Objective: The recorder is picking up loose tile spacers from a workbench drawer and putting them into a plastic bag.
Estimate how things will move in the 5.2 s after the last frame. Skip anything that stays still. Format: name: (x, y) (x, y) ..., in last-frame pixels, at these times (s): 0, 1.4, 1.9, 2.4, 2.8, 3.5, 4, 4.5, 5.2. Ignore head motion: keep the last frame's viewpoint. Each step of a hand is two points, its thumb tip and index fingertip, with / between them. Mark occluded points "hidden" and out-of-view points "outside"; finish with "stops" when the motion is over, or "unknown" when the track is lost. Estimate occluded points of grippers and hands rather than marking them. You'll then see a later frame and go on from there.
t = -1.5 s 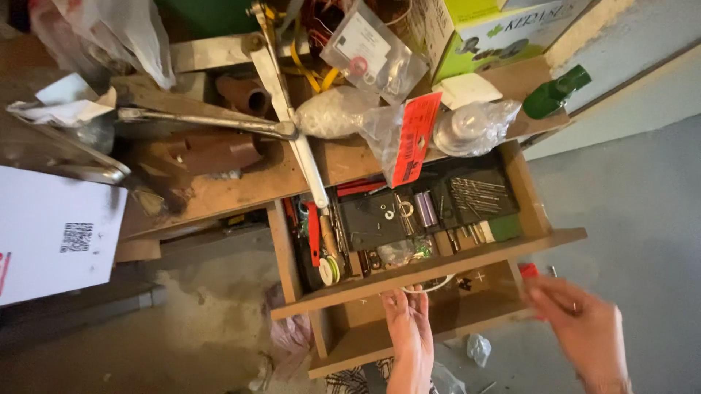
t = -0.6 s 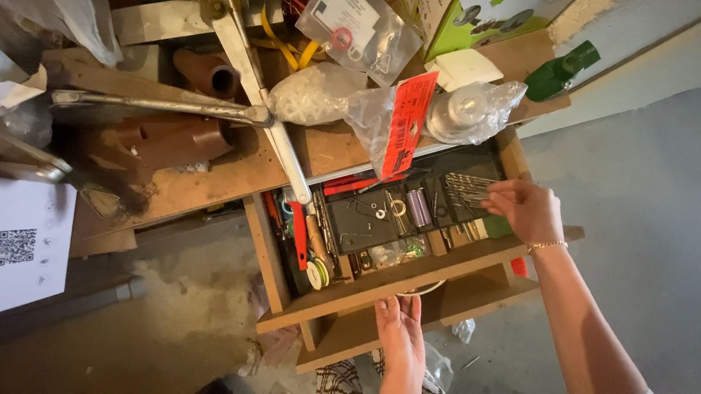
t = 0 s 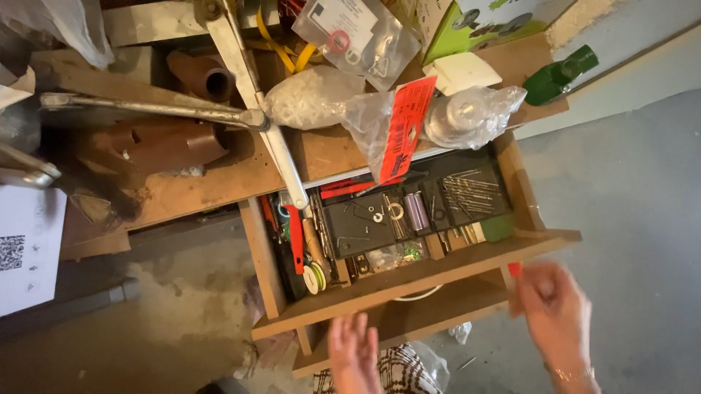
bunch of long metal nails: hidden (381, 263) (381, 263) (381, 263) (381, 263) (381, 255) (319, 281) (348, 291) (340, 298)
left hand: (345, 324)/(339, 311) (332, 248)/(332, 239) (394, 275)/(396, 277) (394, 270)/(394, 267) (373, 278)/(370, 271) (369, 253)/(369, 251) (315, 280)/(325, 282) (347, 295)/(360, 288) (343, 300)/(353, 293)
right hand: (526, 279)/(524, 274) (413, 267)/(425, 267) (448, 238)/(440, 243) (424, 259)/(422, 256) (423, 272)/(418, 268) (426, 251)/(421, 255) (405, 290)/(401, 289) (406, 287)/(411, 279) (382, 284)/(372, 294)

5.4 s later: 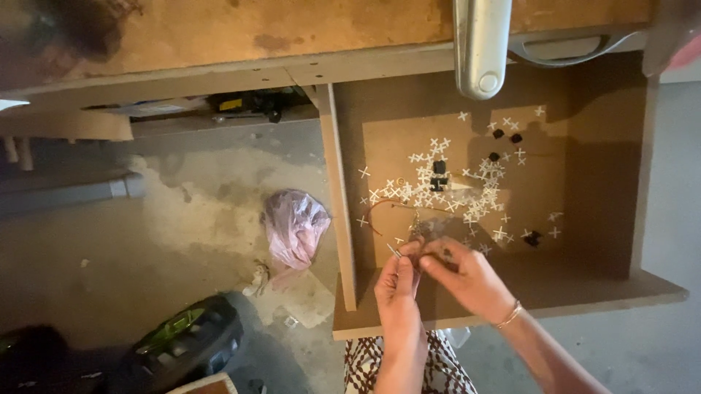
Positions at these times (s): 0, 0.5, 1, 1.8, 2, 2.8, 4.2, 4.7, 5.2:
bunch of long metal nails: (399, 254) (427, 256) (438, 246) (440, 270) (435, 272) (395, 268) (395, 268) (401, 254) (391, 264)
left hand: (404, 259)/(418, 248) (419, 261)/(425, 240) (418, 240)/(444, 234) (412, 249)/(445, 246) (418, 248)/(446, 249) (378, 248)/(389, 249) (380, 248)/(391, 250) (378, 238)/(394, 227) (376, 246)/(391, 249)
right hand: (428, 258)/(424, 258) (425, 267)/(416, 263) (434, 252)/(437, 252) (438, 281)/(452, 260) (448, 279)/(452, 263) (450, 218)/(455, 212) (423, 201)/(418, 189) (441, 229)/(443, 221) (436, 250)/(443, 243)

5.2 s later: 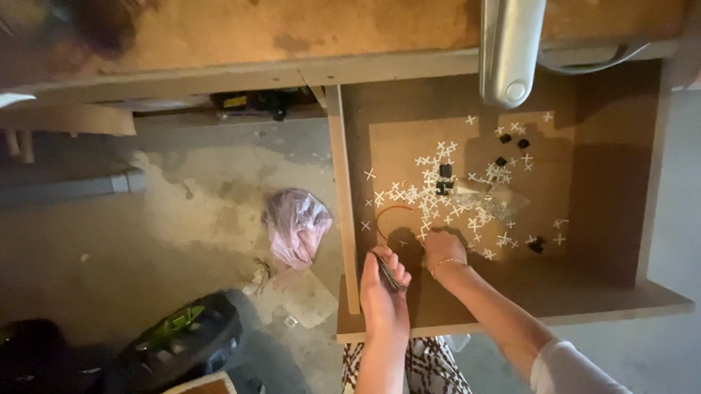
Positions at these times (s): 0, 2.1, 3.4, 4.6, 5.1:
bunch of long metal nails: (387, 271) hidden (158, 92) hidden (176, 137)
wide wooden drawer with hardware containers: hidden (84, 80) (137, 35) (102, 153) (29, 156)
left hand: (371, 253)/(387, 257) (250, 273)/(255, 268) (116, 59)/(124, 49) (180, 277)/(198, 279) (142, 90)/(169, 106)
right hand: (427, 258)/(434, 251) (127, 67)/(149, 88) (245, 43)/(229, 36) (265, 226)/(252, 218) (304, 341)/(286, 328)

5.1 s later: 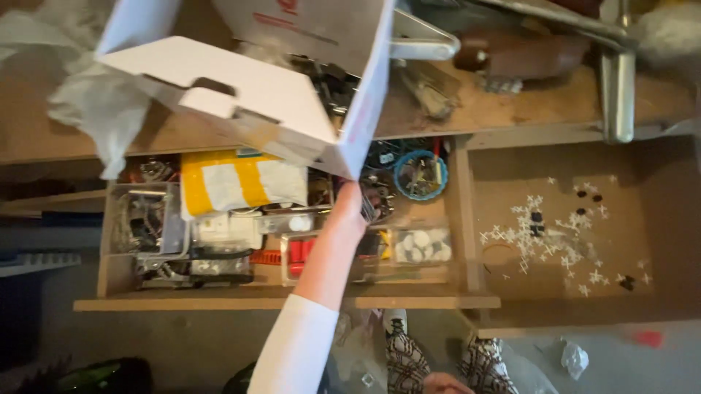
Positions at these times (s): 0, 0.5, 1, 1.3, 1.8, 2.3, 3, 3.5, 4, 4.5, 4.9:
cluster of black plastic clips: (537, 230) (537, 230) (537, 230) (561, 215) (577, 219) outside outside outside outside (665, 309) (498, 307)
small black square clip: (537, 217) (537, 217) (537, 217) (537, 217) (573, 211) (588, 191) stops
left hand: (355, 175)/(364, 184) (427, 315)/(430, 304) (589, 316)/(602, 317) (574, 312)/(585, 316) (585, 302)/(599, 304) (631, 245)/(637, 240) (668, 264)/(663, 254) (675, 267)/(666, 252) (679, 275)/(668, 262) (603, 318)/(596, 303) (473, 316)/(464, 311)
right hand: (452, 377)/(431, 364) (563, 340)/(555, 331) (538, 215)/(551, 228) (550, 215)/(554, 222) (560, 230)/(561, 232) (669, 269)/(659, 270) outside outside outside (655, 238)/(663, 224) (491, 190)/(487, 176)

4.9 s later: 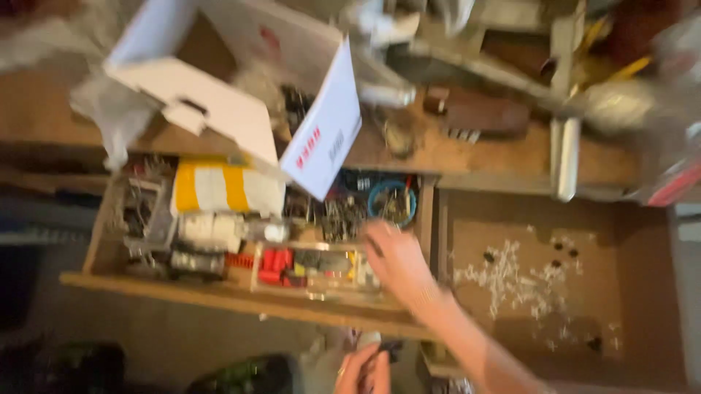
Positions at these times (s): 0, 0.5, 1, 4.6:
white cardboard camera box: (241, 93) (241, 93) (245, 171) hidden
cluster of black plastic clips: (389, 350) (429, 320) hidden hidden
small black square clip: (555, 264) (555, 264) hidden (534, 240)
left hand: (383, 360)/(376, 354) (388, 322)/(378, 299) (250, 185)/(239, 190) unknown
right hand: (368, 245)/(366, 234) (433, 327)/(434, 308) (443, 323)/(437, 298) (534, 245)/(536, 236)

